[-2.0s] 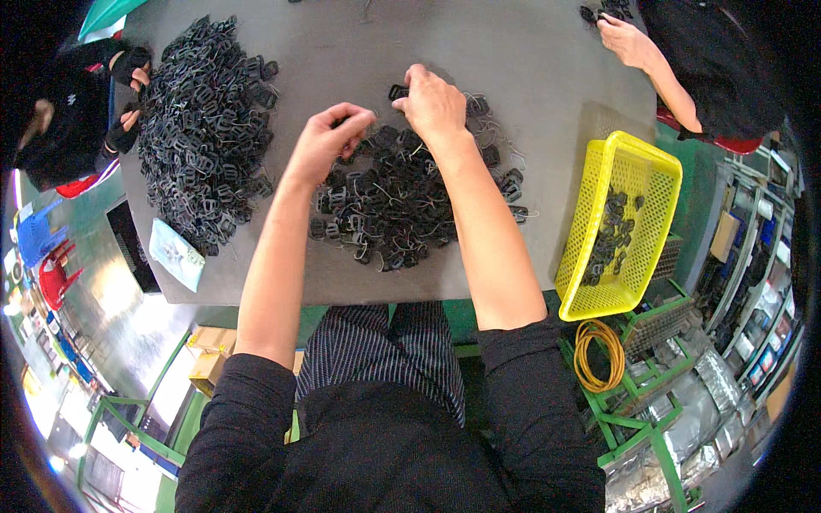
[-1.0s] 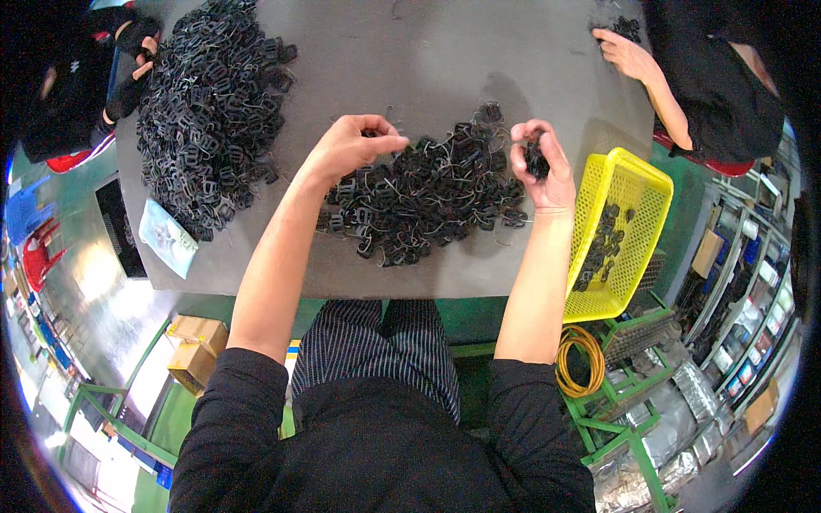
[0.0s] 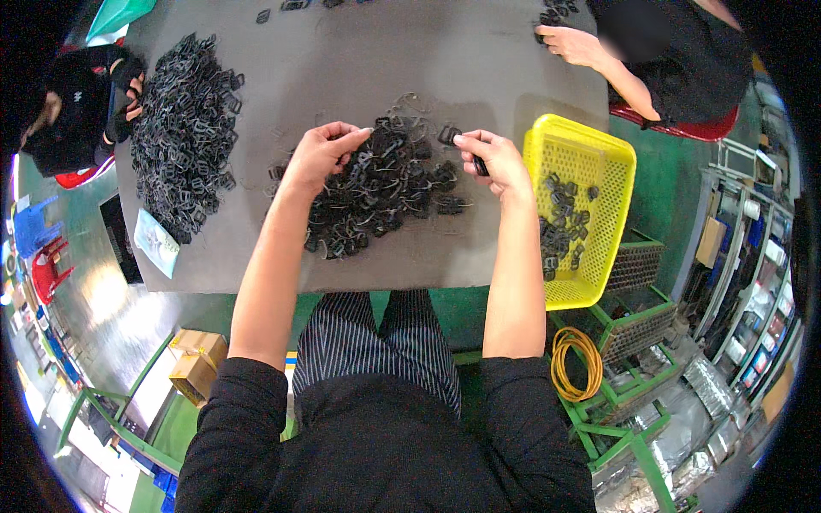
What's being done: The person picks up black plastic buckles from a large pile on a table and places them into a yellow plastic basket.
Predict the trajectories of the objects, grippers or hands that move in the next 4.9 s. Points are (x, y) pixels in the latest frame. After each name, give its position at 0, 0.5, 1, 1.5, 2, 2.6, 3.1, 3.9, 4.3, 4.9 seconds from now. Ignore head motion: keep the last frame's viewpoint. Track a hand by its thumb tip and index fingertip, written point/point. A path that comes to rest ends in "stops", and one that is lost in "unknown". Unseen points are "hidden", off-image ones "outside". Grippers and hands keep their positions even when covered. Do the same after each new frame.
handful of black plastic buckles: (477, 162) (581, 211) hidden hidden hidden hidden hidden hidden hidden hidden
handful of black plastic buckles: hidden hidden hidden hidden (378, 146) hidden hidden (390, 102) (321, 101) (333, 101)
handful of black plastic buckles: hidden hidden hidden hidden (480, 179) (474, 168) (470, 160) (471, 151) (462, 154) (438, 146)
left hand: (367, 130)/(364, 139) (534, 213)/(536, 175) (413, 152)/(418, 140) (401, 133)/(394, 126) (377, 117)/(392, 125) (424, 139)/(406, 111) (386, 109)/(377, 113) (411, 107)/(402, 102) (334, 70)/(339, 79) (353, 105)/(340, 105)
right hand: (457, 138)/(458, 142) (580, 205)/(593, 200) (425, 153)/(431, 137) (444, 150)/(445, 141) (488, 158)/(485, 156) (467, 185)/(491, 183) (461, 160)/(481, 157) (452, 148)/(459, 146) (460, 133)/(458, 131) (427, 122)/(423, 126)

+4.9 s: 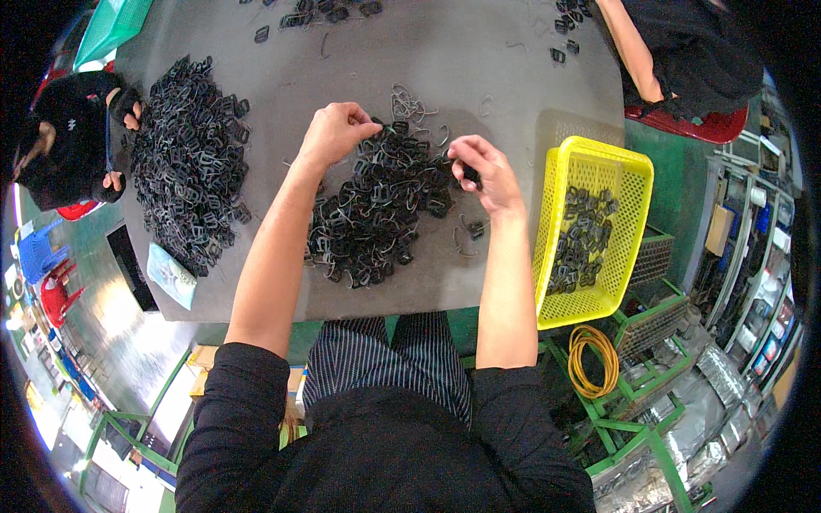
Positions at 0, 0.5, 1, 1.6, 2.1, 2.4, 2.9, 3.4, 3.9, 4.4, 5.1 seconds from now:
handful of black plastic buckles: (355, 122) (337, 137) (315, 156) (365, 125) (340, 145) (366, 145) (411, 141) (415, 163) (419, 186) (421, 189) (426, 206)
handful of black plastic buckles: (471, 173) (477, 177) (484, 181) (474, 146) hidden hidden hidden (506, 199) (446, 131) (501, 168) (488, 199)
left hand: (377, 126)/(362, 126) (352, 134)/(342, 140) (331, 132)/(338, 136) (379, 127)/(362, 121) (364, 127)/(369, 123) (384, 117)/(396, 115) (433, 149)/(422, 144) (456, 156)/(450, 166) (440, 185)/(426, 176) (425, 163)/(431, 168) (426, 181)/(432, 184)
right hand: (459, 148)/(454, 150) (455, 148)/(459, 149) (489, 159)/(481, 155) (450, 144)/(456, 142) (472, 162)/(475, 167) (481, 168)/(483, 172) (481, 184)/(486, 192) (510, 172)/(496, 180) (449, 132)/(453, 123) (482, 168)/(485, 167) (476, 195)/(479, 194)

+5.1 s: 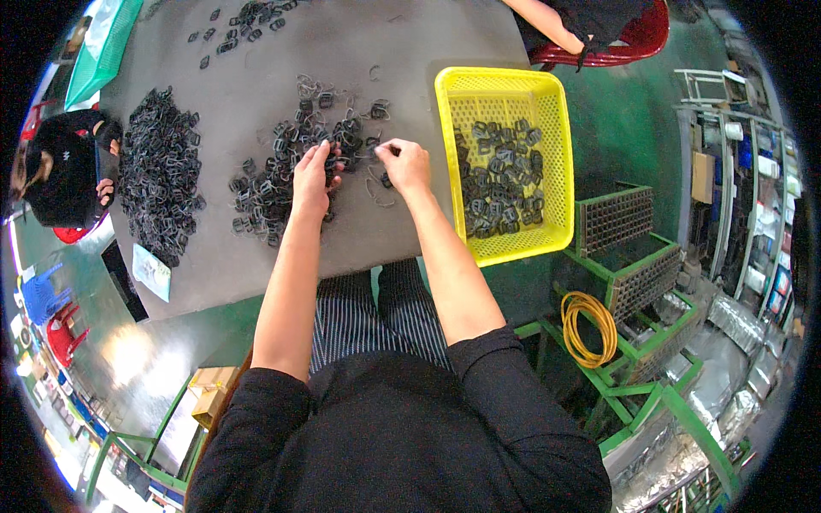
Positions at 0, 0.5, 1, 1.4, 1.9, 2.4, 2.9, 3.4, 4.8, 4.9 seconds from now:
handful of black plastic buckles: (331, 164) (508, 175) hidden hidden hidden hidden hidden hidden hidden hidden
handful of black plastic buckles: (393, 150) (527, 179) hidden hidden hidden hidden hidden hidden hidden hidden
black plastic buckle: (387, 180) (387, 180) (386, 174) (398, 167) (398, 152) (399, 134) (397, 142) (397, 149) hidden hidden
handful of black plastic buckles: hidden hidden hidden hidden (276, 126) (298, 114) (260, 140) (336, 111) (257, 136) (268, 131)
left hand: (326, 143)/(333, 145) (512, 173)/(508, 160) (373, 146)/(373, 132) (323, 95)/(318, 103) (271, 106)/(283, 103) (310, 111)/(301, 111) (265, 121)/(275, 119) (344, 111)/(334, 106) (261, 110)/(275, 111) (280, 112)/(288, 116)
right hand: (378, 148)/(385, 148) (516, 175)/(525, 169) (386, 177)/(391, 162) (398, 167)/(402, 153) (400, 151)/(399, 143) (403, 133)/(405, 125) (401, 141)/(405, 134) (403, 147)/(408, 139) (379, 129)/(384, 133) (377, 124)/(382, 128)

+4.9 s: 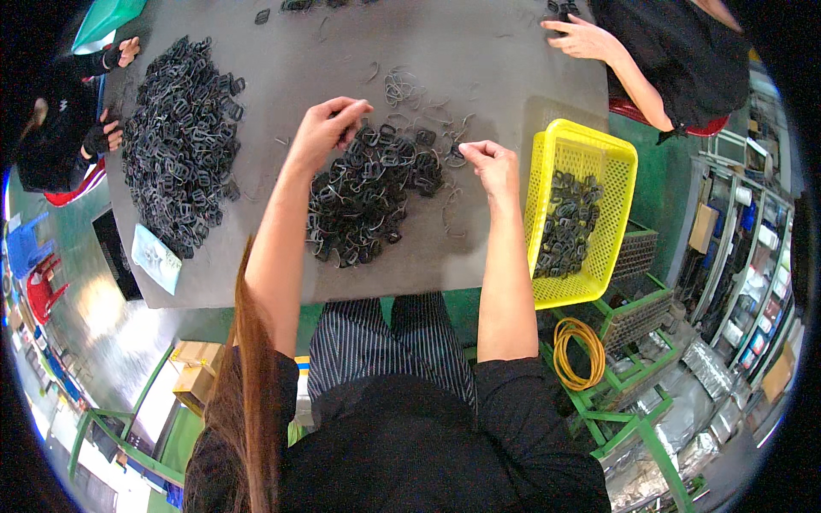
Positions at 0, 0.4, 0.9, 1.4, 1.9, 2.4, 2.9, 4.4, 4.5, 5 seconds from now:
handful of black plastic buckles: (341, 126) (343, 127) (334, 134) (326, 141) (358, 139) (340, 132) (371, 115) hidden hidden hidden
handful of black plastic buckles: hidden hidden hidden hidden (420, 128) (473, 145) (497, 160) hidden hidden hidden
left hand: (363, 108)/(366, 113) (368, 127)/(369, 129) (365, 133)/(346, 127) (349, 132)/(355, 129) (371, 144)/(353, 133) (347, 99)/(361, 98) (386, 113)/(374, 108) (399, 108)/(400, 101) (399, 106)/(399, 100) (409, 114)/(416, 110)
right hand: (463, 147)/(465, 152) (424, 146)/(426, 146) (415, 147)/(429, 142) (405, 153)/(415, 148) (416, 137)/(423, 136) (459, 127)/(456, 130) (499, 153)/(496, 137) (437, 133)/(440, 125) (439, 134)/(443, 126) (418, 151)/(427, 120)

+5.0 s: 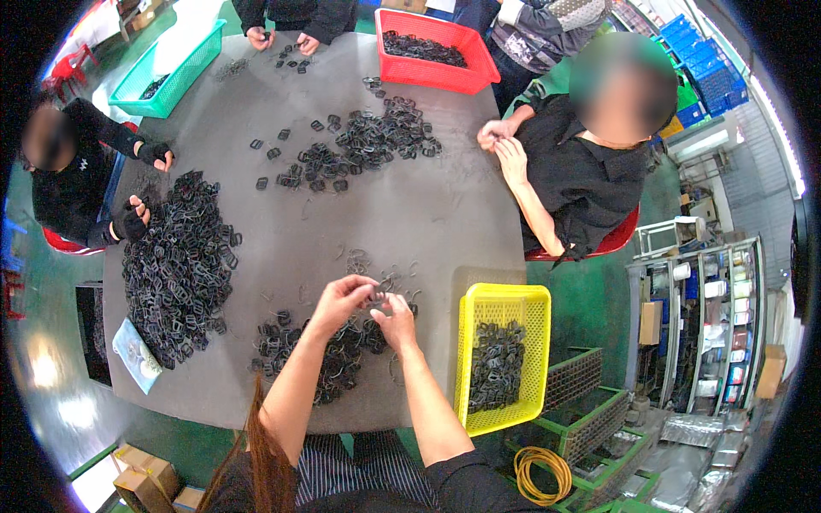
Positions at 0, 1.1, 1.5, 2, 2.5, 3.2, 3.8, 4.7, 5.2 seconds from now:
handful of black plastic buckles: (381, 301) (386, 306) (413, 322) (406, 302) (412, 319) (429, 341) hidden hidden (394, 312)
handful of black plastic buckles: hidden hidden hidden hidden hidden (365, 290) (351, 300) (353, 319) (358, 319)
left hand: (366, 288)/(371, 285) (317, 296)/(313, 282) (369, 285)/(359, 272) (375, 297)/(372, 291) (369, 296)/(358, 281) (376, 272)/(377, 277) (371, 284)/(370, 290) (364, 322)/(353, 316) (348, 316)/(343, 311)
right hand: (372, 316)/(379, 291) (375, 311)/(385, 294) (404, 327)/(411, 310) (402, 305)/(408, 301) (409, 321)/(413, 311) (433, 330)/(428, 331) (410, 320)/(417, 321) (391, 326)/(399, 327) (390, 315)/(398, 310)

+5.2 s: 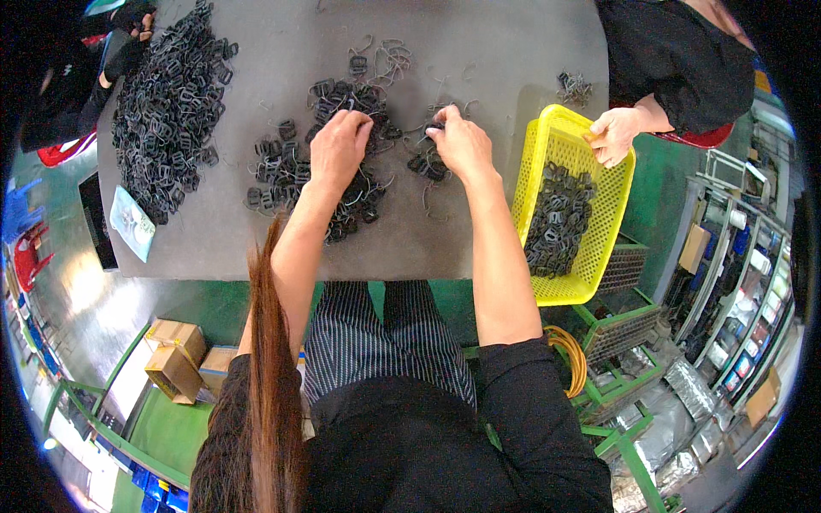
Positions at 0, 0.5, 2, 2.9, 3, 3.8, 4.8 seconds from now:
handful of black plastic buckles: (437, 127) (477, 146) hidden hidden hidden hidden hidden
handful of black plastic buckles: (387, 130) (394, 130) (346, 144) hidden hidden (341, 122) (334, 111)
left hand: (373, 126)/(367, 120) (405, 135)/(392, 122) (355, 116)/(364, 122) (369, 126)/(355, 112) (370, 125)/(358, 118) (351, 97)/(347, 106) (331, 77)/(352, 95)
right hand: (432, 130)/(443, 125) (466, 137)/(467, 138) (443, 160)/(448, 155) (434, 138)/(438, 141) (439, 138)/(440, 138) (406, 140)/(398, 142) (553, 182)/(543, 192)

